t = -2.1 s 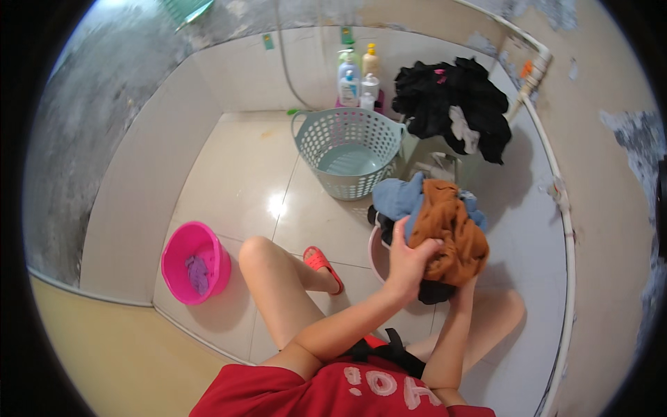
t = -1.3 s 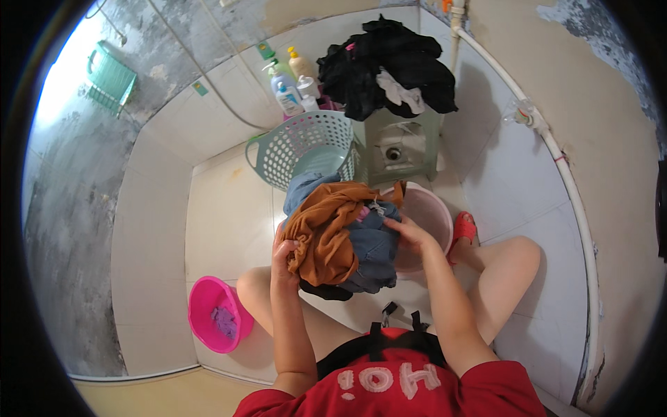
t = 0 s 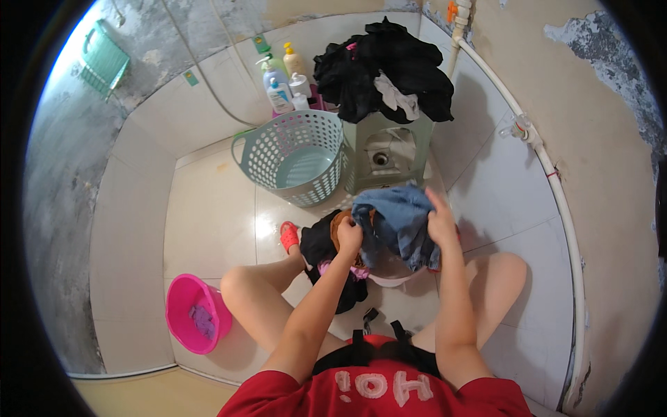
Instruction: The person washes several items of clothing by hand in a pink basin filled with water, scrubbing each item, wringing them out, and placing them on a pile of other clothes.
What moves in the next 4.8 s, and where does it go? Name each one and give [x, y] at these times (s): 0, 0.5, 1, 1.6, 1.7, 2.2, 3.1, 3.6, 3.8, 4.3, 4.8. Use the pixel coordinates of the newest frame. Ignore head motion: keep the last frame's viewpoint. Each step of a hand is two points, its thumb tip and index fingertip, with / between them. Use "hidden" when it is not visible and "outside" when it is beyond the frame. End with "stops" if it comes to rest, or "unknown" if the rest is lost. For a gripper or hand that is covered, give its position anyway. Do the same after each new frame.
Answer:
blue denim shorts: [396, 221] [406, 237] [395, 239] [389, 250] [392, 244] [396, 246] [380, 258] [395, 241] [405, 240] [388, 241] [426, 231]
orange-brown garment: [341, 227] [341, 227] [341, 227] [325, 239] [337, 246] stops
left hand: [364, 220]/[360, 216] [380, 245]/[377, 235] [375, 256]/[372, 245] [353, 251]/[347, 243] [377, 245]/[376, 231] [380, 251]/[376, 255] [370, 232]/[378, 235] [379, 254]/[374, 235] [385, 256]/[378, 235] [383, 253]/[377, 245] [392, 224]/[410, 227]
right hand: [431, 213]/[427, 191] [386, 251]/[393, 234] [388, 245]/[388, 231] [401, 249]/[406, 253] [399, 249]/[409, 241] [386, 247]/[388, 234] [377, 228]/[382, 233] [384, 258]/[386, 243] [393, 250]/[396, 241] [400, 256]/[404, 246] [447, 203]/[441, 204]

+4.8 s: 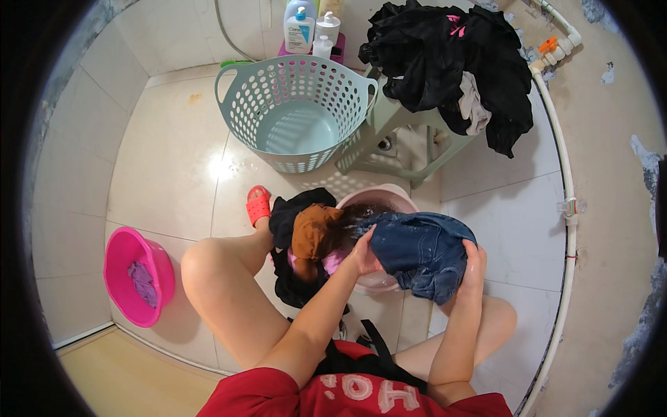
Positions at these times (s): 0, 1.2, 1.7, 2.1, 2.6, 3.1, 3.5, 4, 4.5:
blue denim shorts: [422, 252] [364, 231] [373, 233] [467, 238] [377, 252] [476, 247] [368, 233] [359, 240] [369, 229]
left hand: [379, 227]/[397, 235] [349, 259]/[346, 245] [365, 267]/[354, 250] [449, 211]/[450, 184] [343, 224]/[346, 219] [461, 151]/[448, 133] [348, 234]/[350, 215] [346, 249]/[341, 233] [358, 243]/[357, 242]
right hand: [464, 238]/[454, 233] [365, 248]/[373, 238] [396, 239]/[400, 234] [531, 227]/[530, 215] [419, 247]/[421, 240] [554, 231]/[554, 213] [391, 239]/[391, 222] [360, 250]/[364, 243] [376, 241]/[375, 240]

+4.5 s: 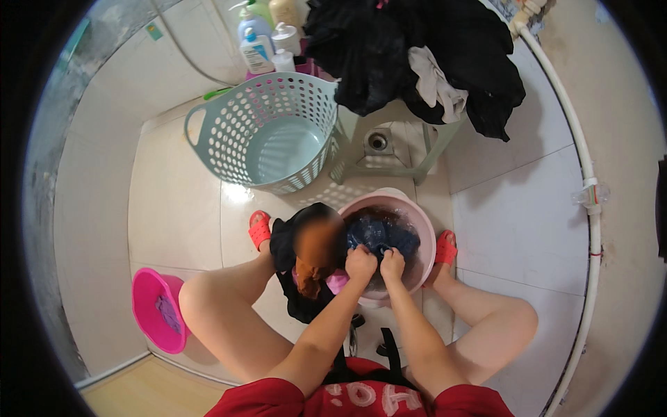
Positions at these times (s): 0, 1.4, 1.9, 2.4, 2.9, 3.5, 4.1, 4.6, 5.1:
blue denim shorts: [379, 238] [438, 279] [375, 251] [377, 261] [384, 266] [373, 261] [385, 262] [397, 283] [405, 317]
left hand: [369, 254]/[368, 253] [366, 239]/[386, 236] [360, 258]/[371, 252] [363, 251]/[397, 250] [372, 250]/[397, 245] [370, 242]/[388, 238] [381, 257]/[410, 253] [404, 266]/[423, 272] [432, 287]/[431, 274]
right hand: [389, 249]/[388, 248] [502, 290]/[509, 244] [379, 281]/[365, 254] [404, 282]/[389, 270] [426, 286]/[409, 294] [396, 288]/[415, 260] [414, 325]/[388, 319] [453, 232]/[399, 231] [389, 276]/[390, 260]

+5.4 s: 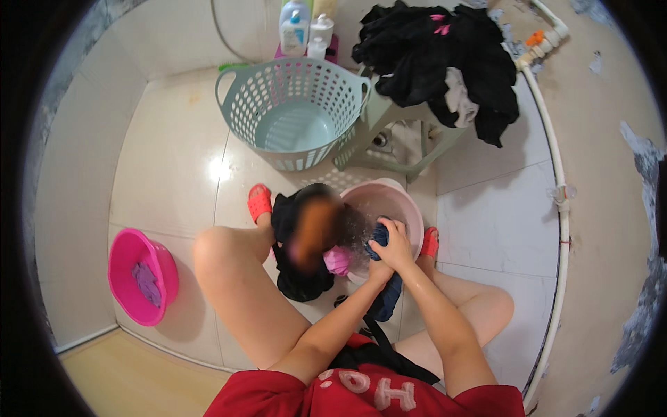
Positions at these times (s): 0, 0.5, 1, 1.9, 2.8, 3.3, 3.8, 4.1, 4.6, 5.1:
blue denim shorts: [384, 266] [377, 221] [491, 24] [482, 62] stops
orange-brown garment: [317, 226] [317, 226] [317, 226] [322, 218] [387, 215] [365, 221] [376, 214] [364, 218] [365, 228] [369, 234]
left hand: [402, 254]/[393, 245] [357, 180]/[353, 178] [391, 72]/[379, 61] [327, 223]/[321, 211] [360, 223]/[350, 200] [356, 231]/[350, 221] [358, 226]/[357, 205] [356, 238]/[356, 223] [362, 225]/[351, 223] [360, 217]/[364, 226]
right hand: [372, 244]/[383, 223] [387, 254]/[404, 229] [486, 54]/[464, 63] [334, 246]/[340, 244] [418, 222]/[421, 226] [381, 240]/[383, 240] [394, 227]/[399, 220] [358, 238]/[362, 223] [378, 225]/[389, 219] [373, 224]/[378, 231]

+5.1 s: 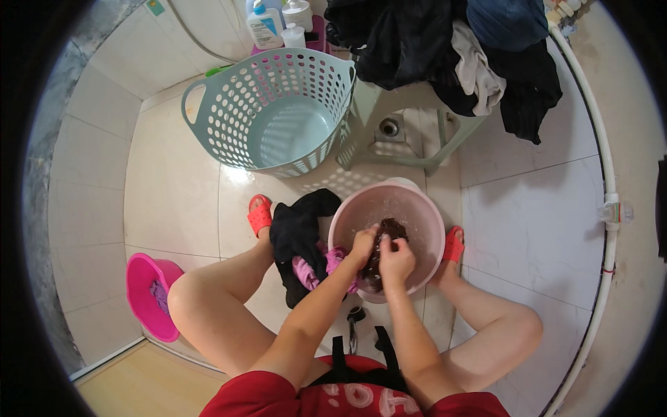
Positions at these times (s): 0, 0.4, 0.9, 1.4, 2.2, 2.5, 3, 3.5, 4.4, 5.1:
orange-brown garment: [382, 248] [383, 246] [387, 236] [379, 242] [387, 223] [382, 245] [387, 243] [411, 238] [404, 265] [385, 288]
left hand: [376, 224]/[382, 233] [373, 246]/[375, 225] [377, 229]/[368, 218] [367, 215]/[376, 225] [377, 246]/[382, 218] [365, 250]/[369, 235] [382, 207]/[380, 208] [360, 146]/[388, 148] [364, 238]/[365, 228] [365, 274]/[368, 264]
right hand: [387, 236]/[394, 243] [392, 243]/[401, 228] [394, 230]/[401, 215] [363, 244]/[372, 244] [395, 236]/[401, 219] [384, 250]/[388, 235] [381, 248]/[407, 225] [451, 231]/[444, 226] [455, 238]/[452, 238] [394, 284]/[398, 276]

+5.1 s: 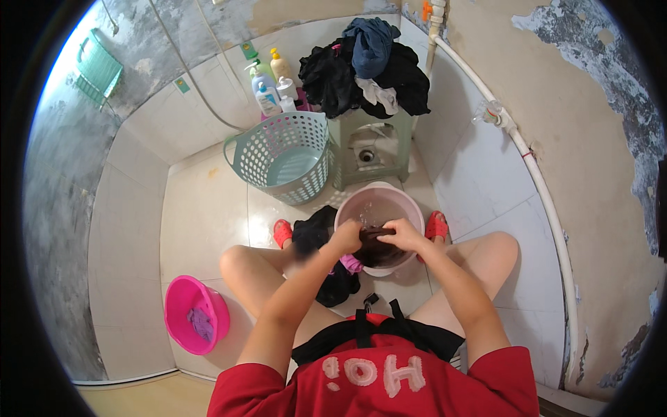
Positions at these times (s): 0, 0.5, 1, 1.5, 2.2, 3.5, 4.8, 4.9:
orange-brown garment: [376, 246] [384, 201] [384, 212] [385, 193] [378, 228] [403, 222] [383, 219] [382, 219]
left hand: [360, 239]/[361, 233] [355, 194]/[361, 181] [351, 195]/[344, 208] [345, 166]/[337, 168] [365, 227]/[362, 222] [353, 219]/[366, 211] [364, 210]/[384, 201] [370, 209]/[386, 201]
right hand: [380, 238]/[383, 234] [407, 174]/[407, 168] [422, 195]/[421, 199] [434, 155]/[430, 159] [390, 223]/[391, 210] [446, 166]/[447, 173] [414, 236]/[415, 225] [412, 234]/[411, 230]

